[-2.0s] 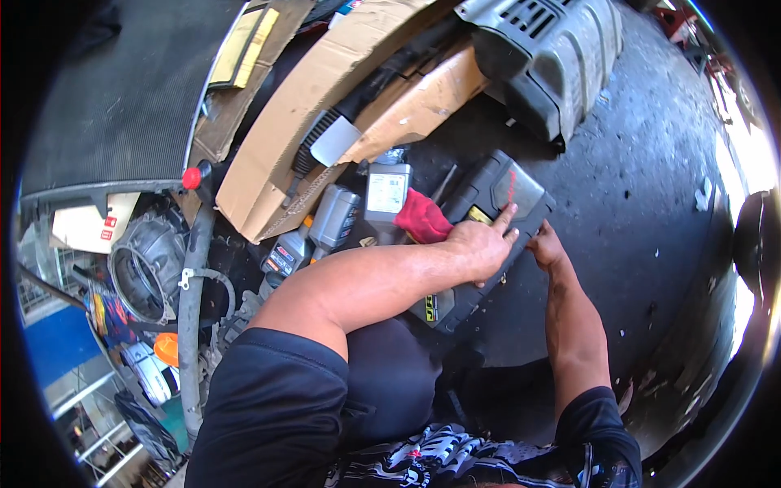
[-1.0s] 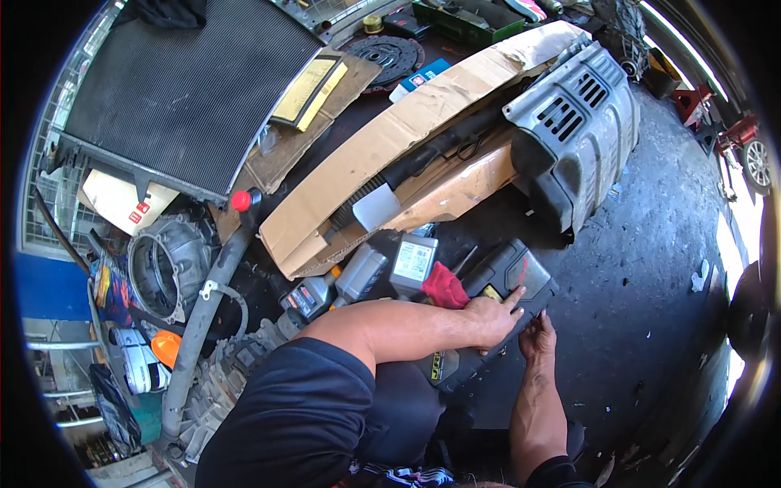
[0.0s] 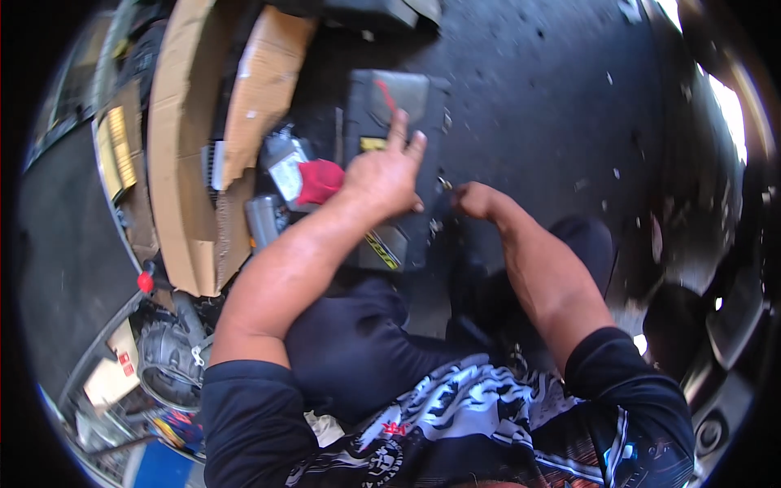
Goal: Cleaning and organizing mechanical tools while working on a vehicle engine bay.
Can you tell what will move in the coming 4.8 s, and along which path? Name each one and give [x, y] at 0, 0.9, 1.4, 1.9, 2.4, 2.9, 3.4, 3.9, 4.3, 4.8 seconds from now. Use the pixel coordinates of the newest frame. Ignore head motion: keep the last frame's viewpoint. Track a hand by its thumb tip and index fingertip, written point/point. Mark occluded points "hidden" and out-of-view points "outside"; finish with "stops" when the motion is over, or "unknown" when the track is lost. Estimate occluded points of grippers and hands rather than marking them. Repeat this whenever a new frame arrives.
black toolbox with yellow handle: [390, 165] [395, 170] [396, 170] [402, 172] [397, 170] [394, 172] [394, 170] [406, 172] stops
red rag: [318, 181] [282, 253] hidden hidden hidden hidden hidden [316, 244] stops
left hand: [414, 205]/[417, 136] [368, 262]/[345, 184] [377, 261]/[341, 184] [379, 263]/[341, 186] [379, 262]/[340, 186] [375, 264]/[336, 186] [377, 264]/[337, 188] [381, 265]/[346, 192] [388, 264]/[356, 189] [390, 263]/[362, 187]
right hand: [457, 208]/[452, 202] [435, 234]/[436, 233] [442, 248]/[450, 217] [459, 187]/[467, 163] [449, 179]/[451, 174] [446, 183]/[447, 188] [445, 181]/[450, 187] [451, 178]/[463, 185] [458, 174]/[466, 178] [461, 169]/[466, 176]

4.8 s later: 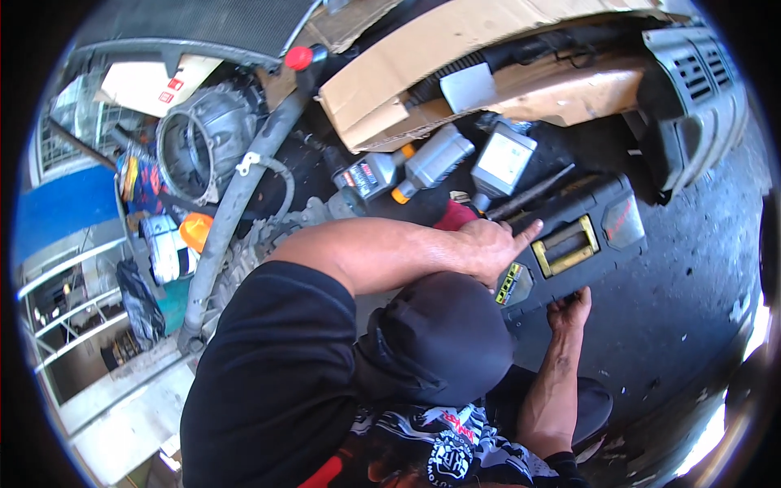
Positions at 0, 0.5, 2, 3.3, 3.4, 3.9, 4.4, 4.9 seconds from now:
red rag: [455, 217] [457, 218] [640, 459] hidden hidden hidden hidden hidden
left hand: [490, 288]/[534, 221] [491, 286]/[537, 222] [677, 472]/[675, 308] unknown
right hand: [576, 279]/[574, 287] [579, 278]/[572, 280] [647, 484]/[699, 376] unknown

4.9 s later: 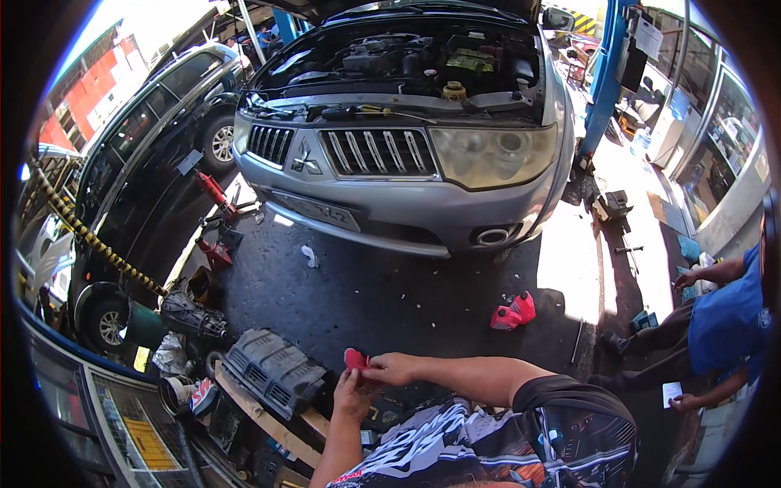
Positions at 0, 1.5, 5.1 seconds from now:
red rag: [355, 362] [442, 169] [440, 111]
left hand: [350, 368]/[358, 362] [387, 235]/[386, 238] unknown
right hand: [366, 371]/[371, 369] [448, 157]/[448, 142] unknown

